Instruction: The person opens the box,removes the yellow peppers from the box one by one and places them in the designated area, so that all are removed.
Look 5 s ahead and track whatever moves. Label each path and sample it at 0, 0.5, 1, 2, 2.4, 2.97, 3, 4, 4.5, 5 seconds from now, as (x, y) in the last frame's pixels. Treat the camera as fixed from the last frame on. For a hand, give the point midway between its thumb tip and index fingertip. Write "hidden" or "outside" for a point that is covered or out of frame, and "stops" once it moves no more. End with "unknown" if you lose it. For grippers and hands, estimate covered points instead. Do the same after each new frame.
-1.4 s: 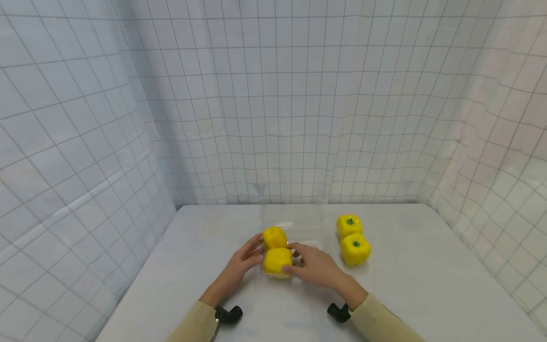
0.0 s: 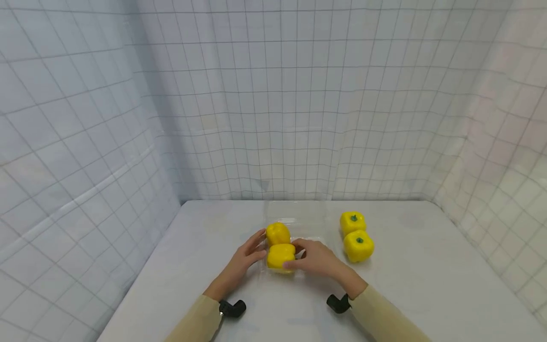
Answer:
yellow bell pepper: (281, 256) (285, 257) (292, 254) (300, 244) (304, 241) (309, 233) (310, 232) (333, 213) (348, 205) (361, 202)
right hand: (277, 256) (281, 256) (282, 252) (286, 243) (290, 238) (297, 232) (297, 231) (321, 211) (336, 204) (349, 200)

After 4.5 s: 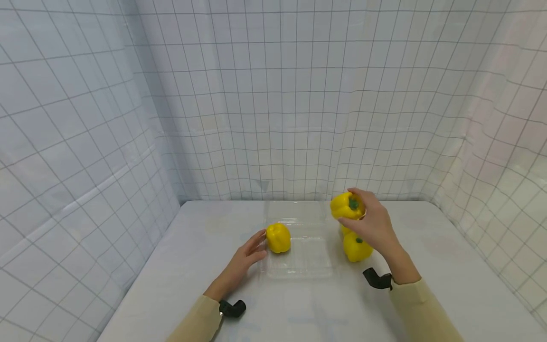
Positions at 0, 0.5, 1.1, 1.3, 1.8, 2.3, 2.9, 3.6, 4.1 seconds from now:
yellow bell pepper: (347, 206) (360, 203) (377, 202) (381, 204) (382, 212) (379, 224) (375, 228) stops
right hand: (335, 204) (349, 201) (366, 199) (370, 200) (371, 209) (365, 221) (363, 224) (367, 221) (362, 213)

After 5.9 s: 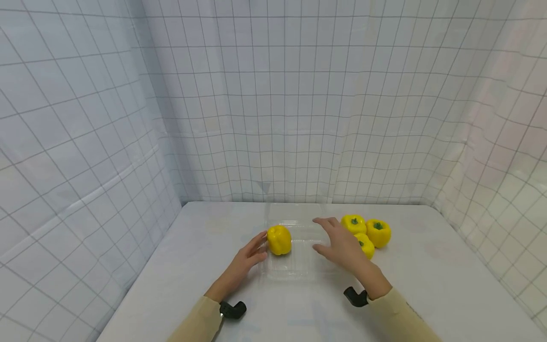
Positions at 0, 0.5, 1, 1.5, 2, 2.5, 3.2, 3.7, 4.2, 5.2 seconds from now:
yellow bell pepper: (279, 240) (279, 240) (279, 240) (279, 240) (279, 239) (279, 242) (278, 242) (280, 243) (284, 239) (291, 236)
right hand: (304, 233) (291, 238) (281, 237) (276, 237) (272, 239) (271, 242) (270, 242) (273, 243) (277, 239) (279, 233)

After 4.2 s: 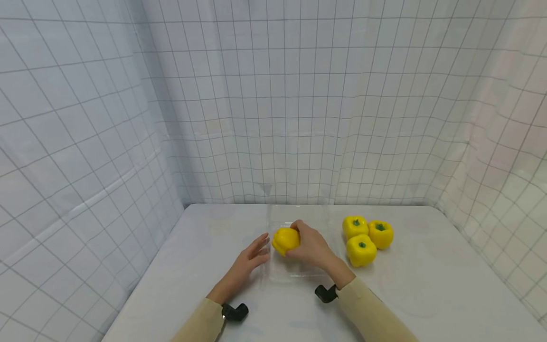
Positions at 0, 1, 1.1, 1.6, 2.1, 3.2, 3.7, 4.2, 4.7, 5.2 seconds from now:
yellow bell pepper: (286, 241) (293, 238) (294, 238) (298, 237) (301, 237) (316, 232) (326, 227) (338, 226) (354, 224) (370, 225)
right hand: (279, 241) (281, 235) (281, 234) (283, 234) (286, 234) (302, 229) (311, 225) (323, 222) (340, 220) (355, 222)

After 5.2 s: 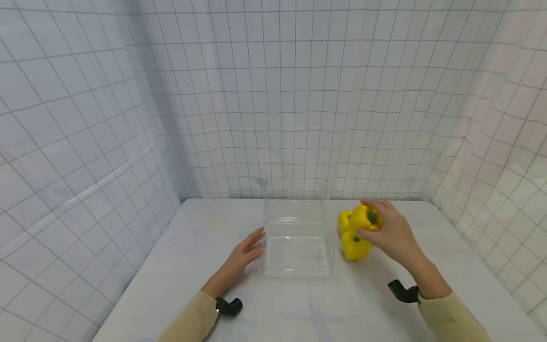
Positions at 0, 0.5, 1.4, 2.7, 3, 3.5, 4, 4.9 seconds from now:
yellow bell pepper: (366, 219) (378, 223) (387, 238) (383, 250) stops
right hand: (351, 216) (362, 220) (374, 233) (370, 248) (372, 247) (373, 246) (379, 245) (364, 220)

